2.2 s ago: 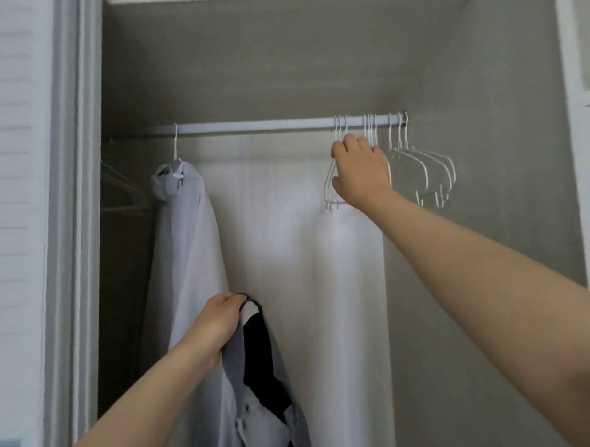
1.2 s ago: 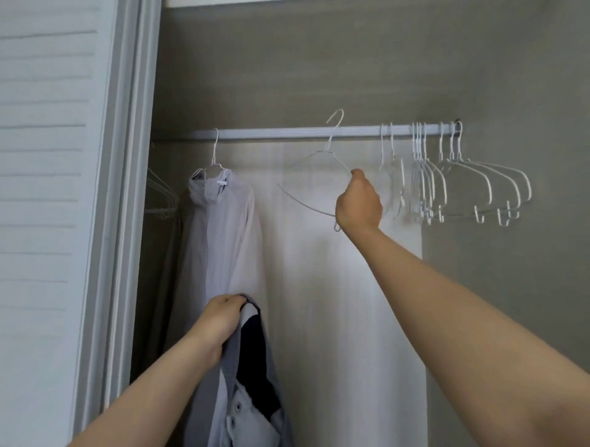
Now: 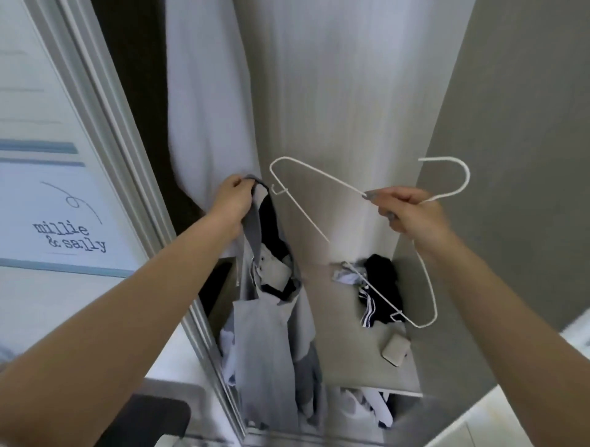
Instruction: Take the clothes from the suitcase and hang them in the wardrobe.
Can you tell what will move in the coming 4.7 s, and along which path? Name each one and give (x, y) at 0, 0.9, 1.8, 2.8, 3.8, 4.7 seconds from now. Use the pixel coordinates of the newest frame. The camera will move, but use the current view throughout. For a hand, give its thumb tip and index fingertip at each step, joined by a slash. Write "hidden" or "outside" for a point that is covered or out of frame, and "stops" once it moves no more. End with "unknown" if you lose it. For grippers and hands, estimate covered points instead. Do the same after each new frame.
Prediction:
grey jacket with dark collar and knit sleeve panels: (272, 318) (297, 337) (291, 335) (296, 349) (351, 250) (342, 187)
white wire hanger: (373, 230) (358, 315) (340, 275) (308, 302) (380, 119) (341, 32)
left hand: (250, 179)/(257, 187) (337, 256)/(341, 255) (297, 245)/(298, 252) (241, 302)/(256, 290) (281, 131)/(290, 133) (295, 38)/(304, 33)
right hand: (370, 196)/(366, 194) (337, 268)/(334, 275) (340, 333)/(341, 332) (387, 296)/(386, 305) (429, 115)/(424, 123) (503, 94)/(488, 94)

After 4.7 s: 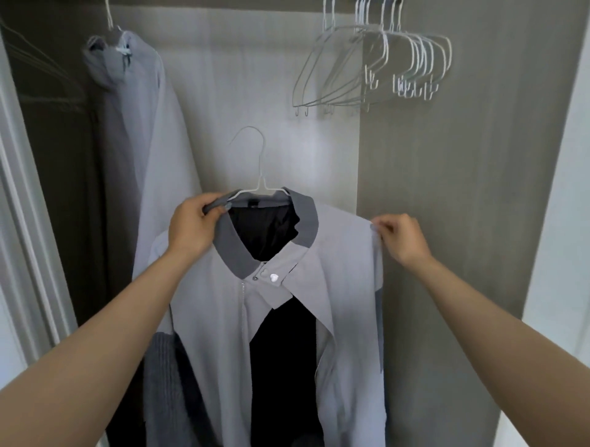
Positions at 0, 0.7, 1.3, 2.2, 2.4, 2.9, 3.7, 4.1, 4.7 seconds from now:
grey jacket with dark collar and knit sleeve panels: (272, 323) (330, 309) (319, 268) (166, 156) (162, 164) (162, 164) (175, 239) stops
white wire hanger: (261, 195) (299, 197) (269, 155) outside outside (113, 9) hidden hidden hidden
left hand: (225, 203)/(232, 198) (252, 200)/(250, 205) (202, 226)/(187, 207) (123, 133)/(104, 105) (118, 129)/(104, 104) (121, 133)/(106, 108) (264, 311)/(277, 299) outside outside
right hand: (385, 227)/(376, 227) (333, 205)/(325, 214) (285, 164)/(285, 172) (137, 3)/(147, 10) (117, 8)/(131, 17) (125, 26)/(127, 35) (308, 289)/(301, 291) outside unknown

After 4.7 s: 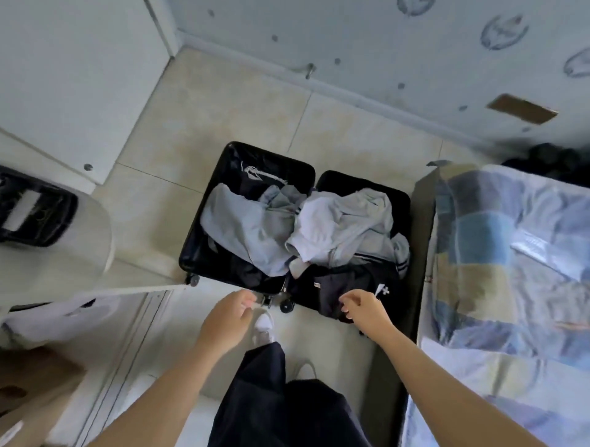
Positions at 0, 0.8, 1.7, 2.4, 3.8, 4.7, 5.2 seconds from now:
black T-shirt with white print: (350, 284) (348, 282) (346, 223) (275, 273) hidden hidden hidden
left hand: (247, 306)/(257, 299) (312, 289)/(315, 276) (335, 245)/(322, 249) (257, 285)/(270, 251) unknown
right hand: (345, 302)/(338, 305) (363, 283)/(391, 284) (369, 247)/(362, 237) (312, 315)/(318, 290) unknown

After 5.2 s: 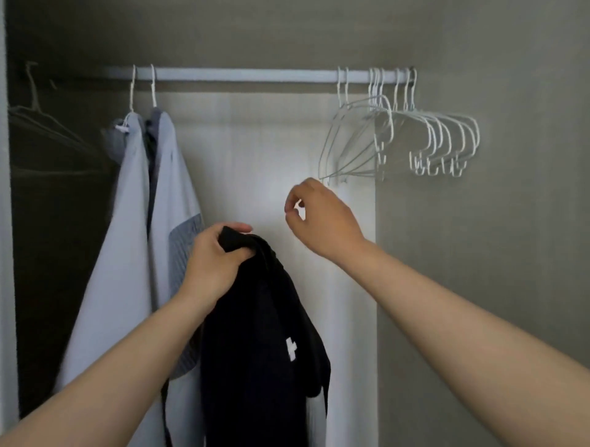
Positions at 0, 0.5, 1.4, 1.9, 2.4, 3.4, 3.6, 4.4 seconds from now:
black T-shirt with white print: (263, 346) (231, 294) (208, 317) (209, 371) outside outside outside outside
white wire hanger: (343, 143) (333, 143) (253, 129) (267, 241) (323, 366) outside outside outside
left hand: (253, 249)/(253, 228) (238, 226)/(237, 209) (213, 247)/(211, 225) (218, 290)/(217, 267) (231, 346)/(233, 341) (233, 441)/(237, 435) (233, 438)/(239, 440) (295, 381)/(304, 375)
right hand: (291, 207)/(287, 209) (358, 132)/(358, 118) (295, 152)/(285, 145) (272, 238)/(283, 248) (336, 321)/(335, 340) (377, 444)/outside (361, 446)/outside (301, 415)/(295, 423)

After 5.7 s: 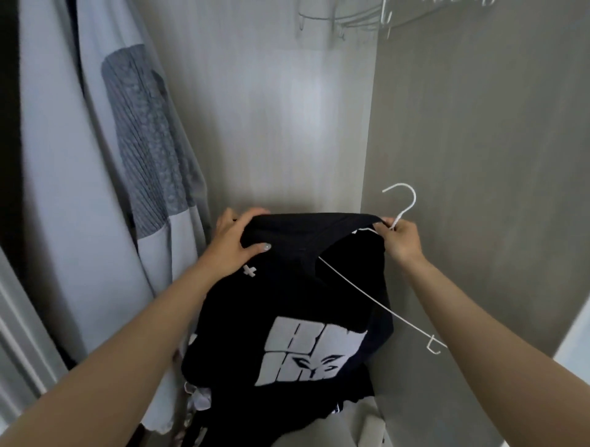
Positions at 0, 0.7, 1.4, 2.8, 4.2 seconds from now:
black T-shirt with white print: (286, 323) (232, 314) (270, 320) (255, 336) (296, 309)
white wire hanger: (373, 263) (330, 266) (325, 248) (264, 230) (269, 189)
left hand: (265, 241)/(265, 216) (232, 190)/(233, 196) (277, 207)/(266, 219) (204, 225)/(212, 232) (220, 193)/(231, 202)
right hand: (376, 225)/(371, 231) (347, 221)/(339, 240) (321, 193)/(314, 213) (351, 284)/(343, 281) (373, 261)/(366, 269)

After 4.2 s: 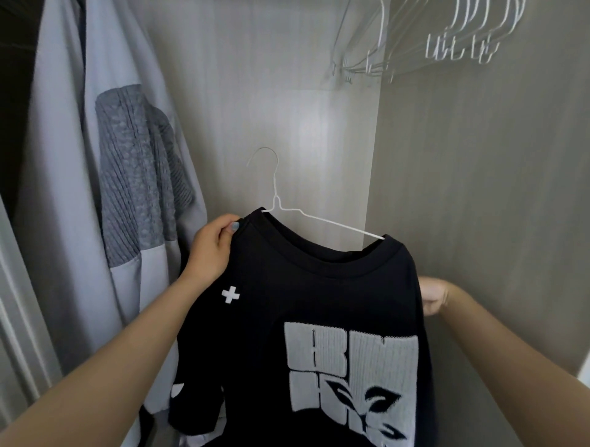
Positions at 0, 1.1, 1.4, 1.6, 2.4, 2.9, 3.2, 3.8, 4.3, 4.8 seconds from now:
black T-shirt with white print: (304, 341) (314, 318) (330, 318) (331, 319) (314, 304) (271, 218) (223, 112) (165, 109) (181, 144) (181, 144)
white wire hanger: (281, 219) (326, 198) (346, 197) (333, 202) (299, 185) (238, 87) outside outside outside hidden
left hand: (234, 222)/(244, 231) (238, 252)/(238, 223) (199, 223)/(214, 227) (252, 213)/(257, 212) (283, 181)/(291, 191) (156, 137)/(155, 87) (134, 88)/outside (113, 48)/outside (171, 136)/(162, 79) outside
right hand: (381, 293)/(375, 301) (384, 203)/(385, 213) (408, 199)/(402, 207) (398, 202)/(390, 210) (358, 207)/(346, 215) (285, 108)/(281, 111) outside outside (199, 93)/(207, 116) outside

